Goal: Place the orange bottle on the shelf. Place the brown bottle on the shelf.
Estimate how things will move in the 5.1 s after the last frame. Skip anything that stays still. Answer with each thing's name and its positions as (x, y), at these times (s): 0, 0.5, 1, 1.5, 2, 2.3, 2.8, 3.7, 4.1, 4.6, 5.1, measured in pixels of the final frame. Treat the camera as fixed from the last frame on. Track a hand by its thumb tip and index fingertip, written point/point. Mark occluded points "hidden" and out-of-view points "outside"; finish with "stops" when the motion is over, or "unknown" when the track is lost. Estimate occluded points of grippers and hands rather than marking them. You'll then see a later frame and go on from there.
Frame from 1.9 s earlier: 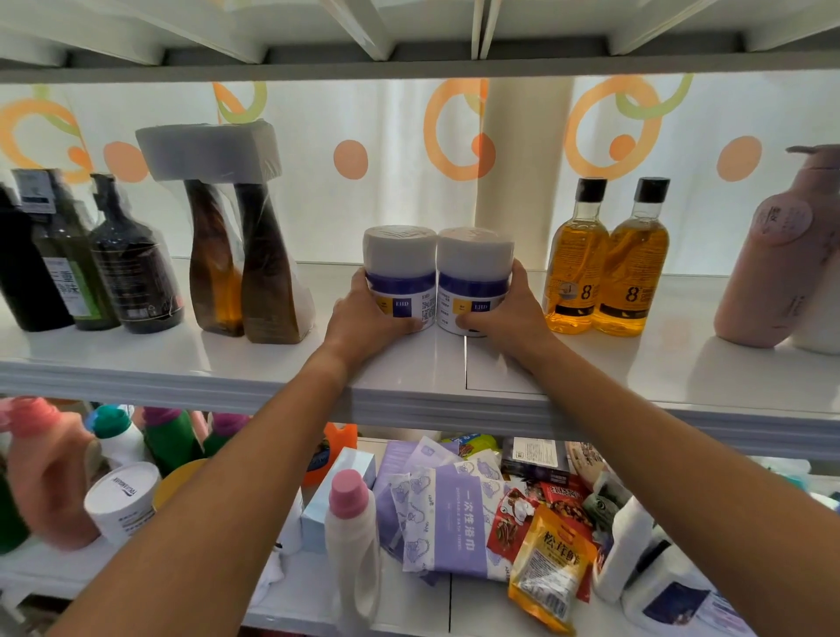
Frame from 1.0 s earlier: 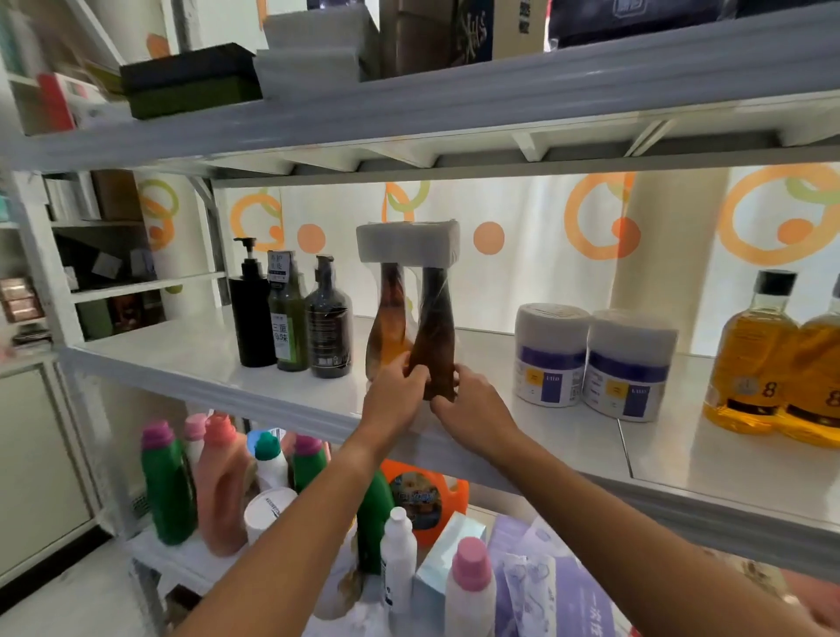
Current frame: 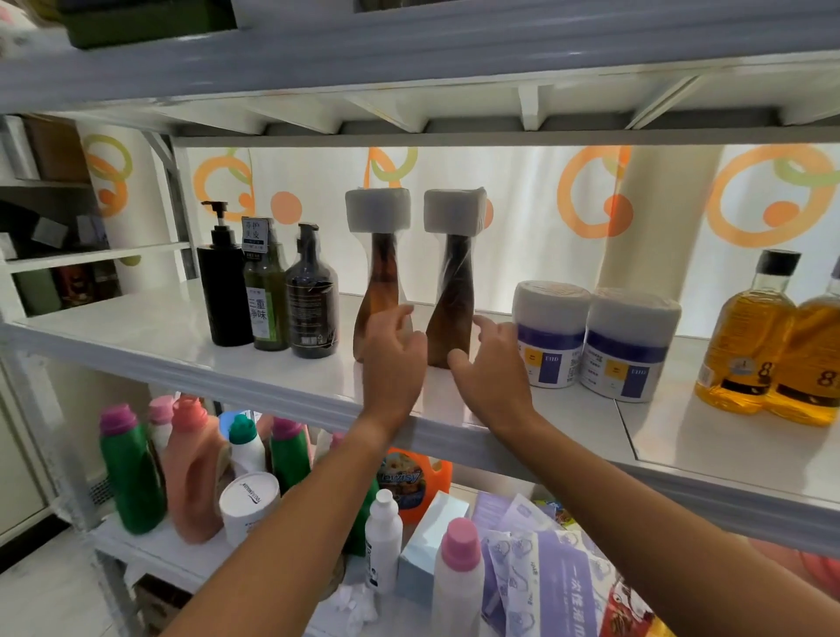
orange spray bottle with foam cap: (381, 280) (386, 283) (398, 279) (402, 279) (403, 279) (402, 278) (392, 277) (386, 276) (389, 277) (392, 277) (397, 275)
left hand: (414, 324)/(412, 306) (390, 340)/(374, 314) (417, 336)/(386, 305) (395, 350)/(385, 303) (397, 349)/(387, 302) (404, 351)/(388, 295) (418, 357)/(380, 307) (415, 313)/(386, 281) (415, 330)/(378, 284) (380, 342)/(375, 299) (408, 305)/(376, 292)
right hand: (452, 345)/(465, 319) (378, 370)/(378, 371) (423, 332)/(432, 310) (457, 360)/(460, 329) (455, 363)/(465, 327) (456, 362)/(466, 325) (447, 359)/(460, 329) (450, 361)/(466, 326) stops

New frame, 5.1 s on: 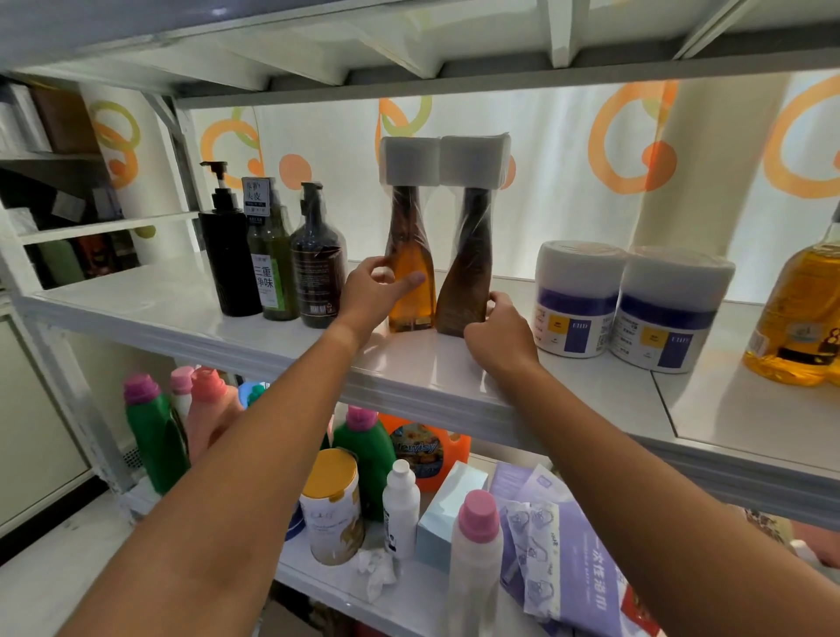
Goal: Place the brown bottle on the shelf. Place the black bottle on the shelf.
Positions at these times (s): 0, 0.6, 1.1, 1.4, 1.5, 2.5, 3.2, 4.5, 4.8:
left hand: (421, 270)/(387, 257) (428, 270)/(382, 264) (394, 307)/(388, 279) (413, 323)/(400, 263) (421, 319)/(400, 262) (416, 274)/(389, 259) (418, 274)/(386, 264) (425, 296)/(406, 260) (428, 295)/(407, 257)
right hand: (472, 329)/(485, 291) (471, 330)/(481, 293) (457, 322)/(491, 273) (460, 323)/(488, 276) (459, 324)/(489, 276) (466, 322)/(497, 272) (461, 322)/(497, 272) (468, 306)/(493, 272) (471, 305)/(494, 270)

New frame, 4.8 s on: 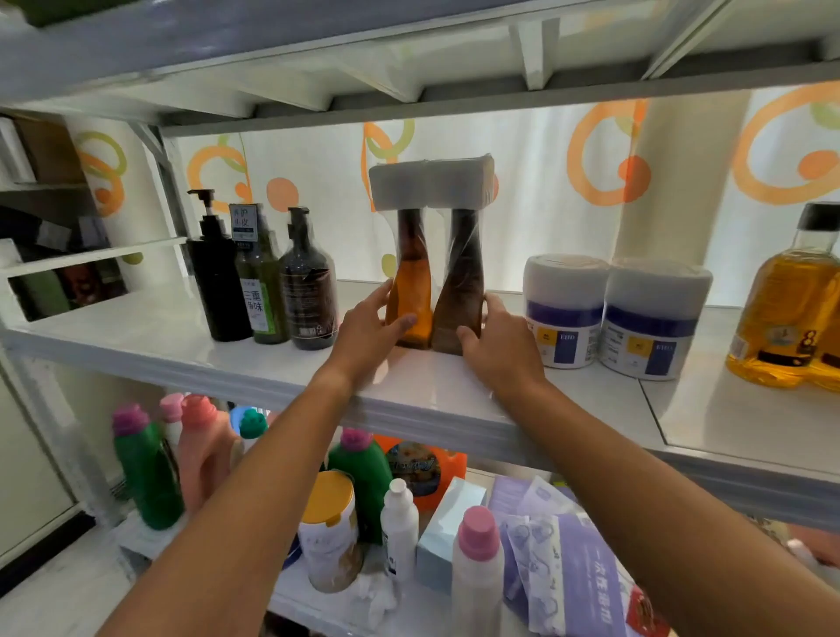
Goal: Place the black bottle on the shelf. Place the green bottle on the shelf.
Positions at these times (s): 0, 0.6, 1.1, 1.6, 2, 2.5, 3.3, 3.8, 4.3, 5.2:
left hand: (418, 313)/(396, 276) (422, 316)/(402, 274) (381, 281)/(378, 273) (289, 327)/(277, 306) (308, 321)/(294, 297) (328, 324)/(294, 303) (329, 328)/(296, 300) (329, 330)/(295, 296) (327, 342)/(301, 298) (222, 320)/(183, 283)
right hand: (460, 320)/(481, 285) (472, 317)/(480, 299) (470, 308)/(493, 277) (321, 320)/(329, 296) (318, 340)/(337, 291) (334, 327)/(362, 281) (327, 328)/(356, 283) (339, 319)/(351, 285) (331, 332)/(330, 303) (279, 331)/(277, 306)

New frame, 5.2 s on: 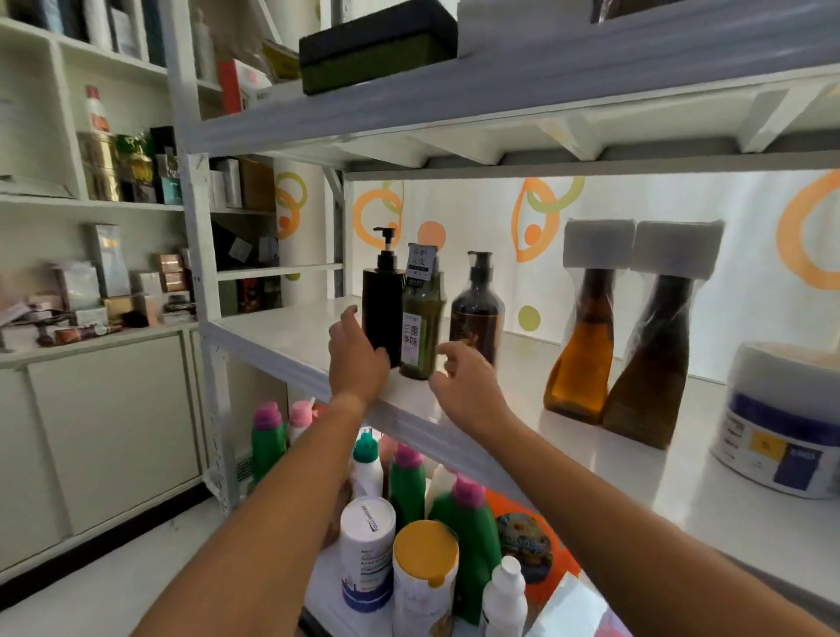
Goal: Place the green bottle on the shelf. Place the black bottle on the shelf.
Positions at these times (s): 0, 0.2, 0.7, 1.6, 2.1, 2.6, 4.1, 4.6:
black pump bottle: (382, 309) (382, 309) (375, 302) (375, 299) (374, 296) stops
left hand: (379, 348)/(354, 308) (392, 352)/(347, 308) (379, 327)/(343, 304) (406, 341)/(414, 351) (343, 319)/(342, 316) (344, 299)/(364, 315) (361, 297)/(369, 302) (363, 297)/(375, 305)
right hand: (435, 371)/(435, 345) (418, 388)/(417, 365) (409, 387)/(416, 361) (393, 380)/(426, 348) (373, 346)/(367, 340) (358, 341)/(377, 331) (359, 344)/(365, 337) (363, 338)/(369, 332)

